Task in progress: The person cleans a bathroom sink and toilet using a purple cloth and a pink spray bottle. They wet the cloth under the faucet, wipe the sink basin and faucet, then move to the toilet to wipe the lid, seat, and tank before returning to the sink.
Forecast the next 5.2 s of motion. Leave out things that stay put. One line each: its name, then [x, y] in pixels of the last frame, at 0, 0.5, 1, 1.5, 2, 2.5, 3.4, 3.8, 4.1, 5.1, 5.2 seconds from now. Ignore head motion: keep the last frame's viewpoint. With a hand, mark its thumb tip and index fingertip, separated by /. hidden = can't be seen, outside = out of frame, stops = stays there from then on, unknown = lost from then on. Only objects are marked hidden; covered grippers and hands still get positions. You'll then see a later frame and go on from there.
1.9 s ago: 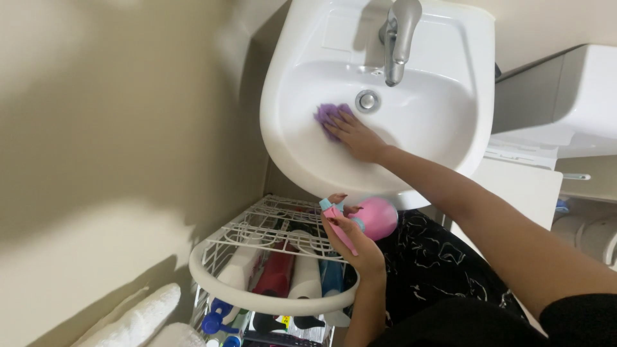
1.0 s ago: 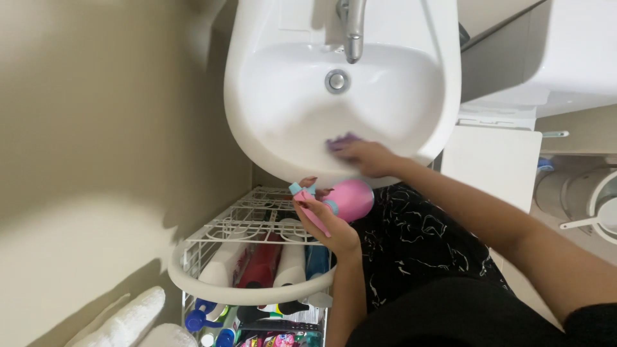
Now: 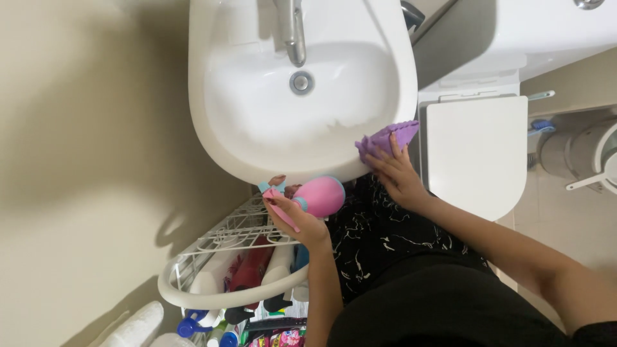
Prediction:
purple cloth: [388, 140] [401, 17] [393, 127] [357, 146] [399, 88] [360, 13] [393, 166] [419, 126] [402, 124] [391, 120] [389, 120]
pink spray bottle: [308, 200] [312, 199] [311, 198] [310, 201] [310, 202] [309, 198] [317, 204] [317, 212] stops
left hand: [270, 196]/[281, 178] [275, 201]/[282, 182] [277, 200]/[282, 180] [271, 202]/[279, 181] [274, 204]/[281, 183] [278, 199]/[283, 179] [284, 201]/[292, 178] [283, 203]/[290, 183] stops
right hand: [379, 166]/[364, 151] [403, 19]/[403, 6] [384, 146]/[396, 118] [328, 164]/[332, 161] [389, 113]/[387, 88] [330, 14]/outside [405, 151]/[402, 149] [449, 114]/[426, 109] [418, 114]/[401, 110] [405, 122]/[415, 91] [381, 126]/[389, 94]

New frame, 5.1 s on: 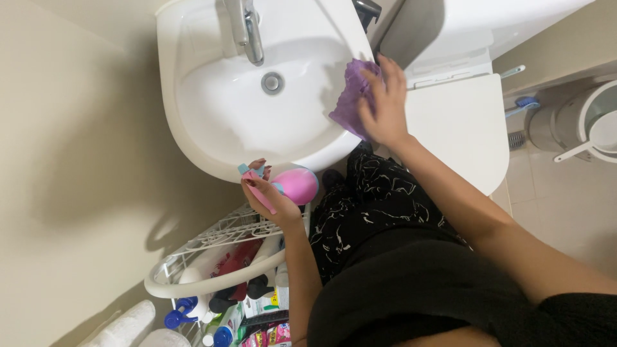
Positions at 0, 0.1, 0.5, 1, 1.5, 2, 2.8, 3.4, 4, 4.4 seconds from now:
purple cloth: [355, 98] [353, 98] [342, 119] [298, 169] [335, 114] [253, 171] [228, 163] [253, 164] [299, 152] [328, 136]
pink spray bottle: [286, 187] [287, 190] [264, 201] [226, 230] [209, 254] [205, 251] [200, 247] [192, 245] [207, 242] [215, 236]
left hand: [250, 182]/[260, 165] [250, 182]/[259, 165] [217, 213]/[227, 191] [172, 260]/[176, 229] [156, 295]/[159, 260] [157, 295]/[163, 256] [155, 294]/[161, 257] [143, 288]/[149, 248] [148, 276]/[153, 244] [146, 282]/[155, 244]
right hand: [368, 98]/[372, 67] [347, 105]/[349, 73] [336, 127]/[332, 115] [295, 189]/[277, 164] [314, 125]/[311, 108] [256, 194]/[234, 180] [229, 176]/[223, 148] [261, 186]/[238, 176] [286, 159]/[286, 147] [323, 145]/[317, 125]

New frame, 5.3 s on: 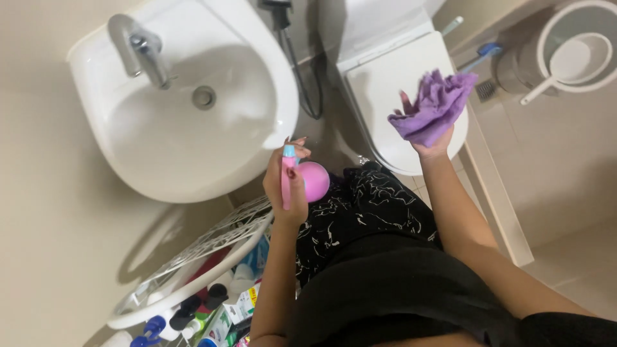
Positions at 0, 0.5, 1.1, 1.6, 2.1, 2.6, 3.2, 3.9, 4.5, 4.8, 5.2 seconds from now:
purple cloth: [433, 107] [446, 105] [489, 111] [508, 106] [488, 104] [474, 112] [446, 108] [402, 76] [454, 117] [423, 119] [377, 66]
pink spray bottle: [304, 180] [373, 148] [386, 106] [390, 78] [383, 78] [366, 82] [364, 96] [364, 117] [372, 109] [375, 106] [357, 125]
left hand: [293, 168]/[303, 150] [383, 125]/[381, 121] [381, 58]/[391, 72] [400, 18]/[400, 42] [407, 42]/[399, 64] [387, 58]/[379, 75] [361, 75]/[366, 84] [352, 103]/[356, 108] [362, 96]/[366, 101] [363, 93]/[368, 99] [347, 113]/[344, 116]
right hand: [450, 99]/[427, 81] [457, 84]/[433, 68] [476, 97]/[470, 80] [498, 87]/[487, 80] [470, 92]/[472, 85] [465, 97]/[460, 97] [455, 100]/[457, 103] [384, 82]/[391, 66] [443, 117]/[454, 112] [412, 120]/[419, 109] [365, 75]/[364, 61]

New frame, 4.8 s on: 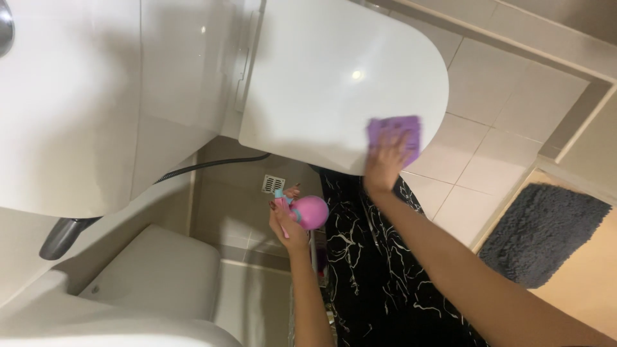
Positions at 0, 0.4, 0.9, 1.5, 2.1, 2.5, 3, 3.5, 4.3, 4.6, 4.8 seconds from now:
purple cloth: [394, 138] [281, 100] [435, 88] [440, 135] [445, 136] [448, 151] [446, 161] [442, 163] [445, 144] stops
pink spray bottle: [303, 211] [296, 228] [302, 239] [319, 227] [314, 237] [317, 233] [327, 221] [331, 231] [344, 238] stops
white toilet lid: [343, 85] [343, 85] [343, 85] [343, 85] [385, 129] [368, 157] [345, 146] [336, 146] [336, 133] [334, 131] [332, 130]
left hand: [276, 206]/[290, 195] [272, 229]/[274, 219] [278, 235]/[287, 222] [291, 223]/[306, 208] [291, 226]/[305, 214] [314, 208]/[298, 202] [302, 197]/[291, 194] [315, 201]/[315, 200] [332, 202]/[330, 201] [337, 204]/[332, 201] [340, 203]/[328, 201]
right hand: [378, 145]/[382, 123] [272, 128]/[258, 109] [413, 90]/[430, 66] [460, 123]/[454, 122] [430, 126]/[455, 117] [433, 140]/[446, 126] [433, 136]/[449, 139] [435, 130]/[449, 142] [444, 128]/[458, 125] [439, 126]/[455, 116] [438, 127]/[451, 116]

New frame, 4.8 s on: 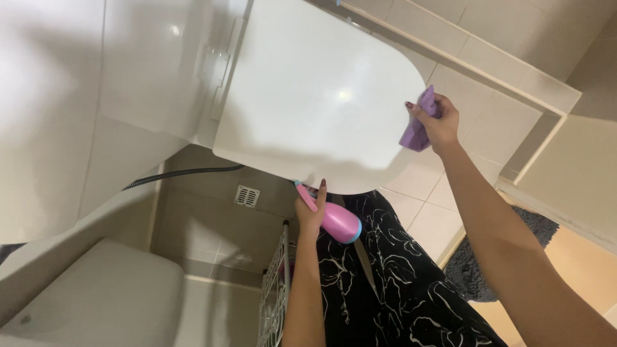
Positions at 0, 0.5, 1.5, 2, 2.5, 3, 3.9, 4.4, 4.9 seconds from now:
purple cloth: [420, 122] [453, 122] [134, 68] [196, 122] [372, 204] [371, 206] [388, 120] [324, 70] [318, 150]
pink spray bottle: [334, 219] [323, 224] [252, 227] [253, 225] [280, 229] [313, 222] [291, 231] [292, 220] [302, 208]
white toilet lid: [320, 98] [330, 104] [175, 51] [122, 117] stops
left hand: [326, 182]/[314, 184] [312, 188]/[307, 184] [238, 203]/[223, 185] [240, 208]/[231, 188] [304, 211]/[297, 216] [326, 201]/[327, 197] [273, 221]/[280, 214] [272, 212]/[279, 205] [279, 201]/[288, 191]
right hand: [414, 107]/[425, 97] [463, 101]/[454, 95] [104, 67]/outside [202, 116]/[201, 87] [389, 190]/[369, 180] [383, 195]/[371, 188] [369, 120]/[390, 98] [299, 79]/[311, 49] [316, 170]/[306, 147]

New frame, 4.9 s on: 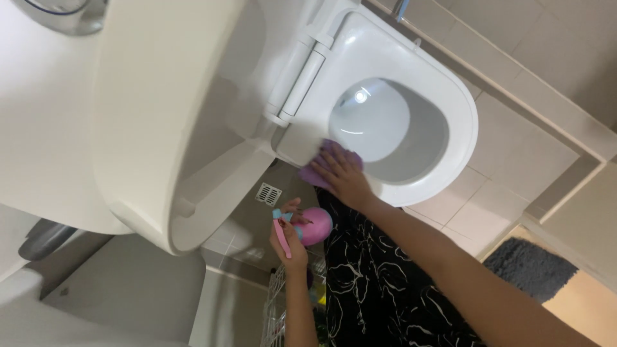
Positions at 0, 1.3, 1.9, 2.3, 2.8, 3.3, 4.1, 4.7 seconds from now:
purple cloth: [328, 164] [348, 157] [311, 122] [397, 173] [380, 191] [260, 218] [268, 176] [385, 222]
pink spray bottle: [306, 227] [298, 213] [289, 222] [288, 231] [285, 248] [280, 261] [281, 267] [293, 257]
white toilet lid: [193, 116] [193, 116] [193, 116] [193, 116] [193, 116] [295, 23] [279, 42] [326, 114]
left hand: [282, 219]/[292, 207] [273, 207]/[281, 195] [264, 211]/[274, 200] [259, 219]/[271, 205] [255, 229]/[266, 213] [249, 238]/[262, 224] [252, 246]/[267, 229] [265, 233]/[278, 223]
right hand: [324, 185]/[314, 160] [330, 170]/[334, 145] [307, 144]/[304, 116] [386, 190]/[381, 166] [390, 183]/[378, 172] [238, 187]/[254, 152] [244, 149]/[257, 156] [391, 203]/[377, 194]

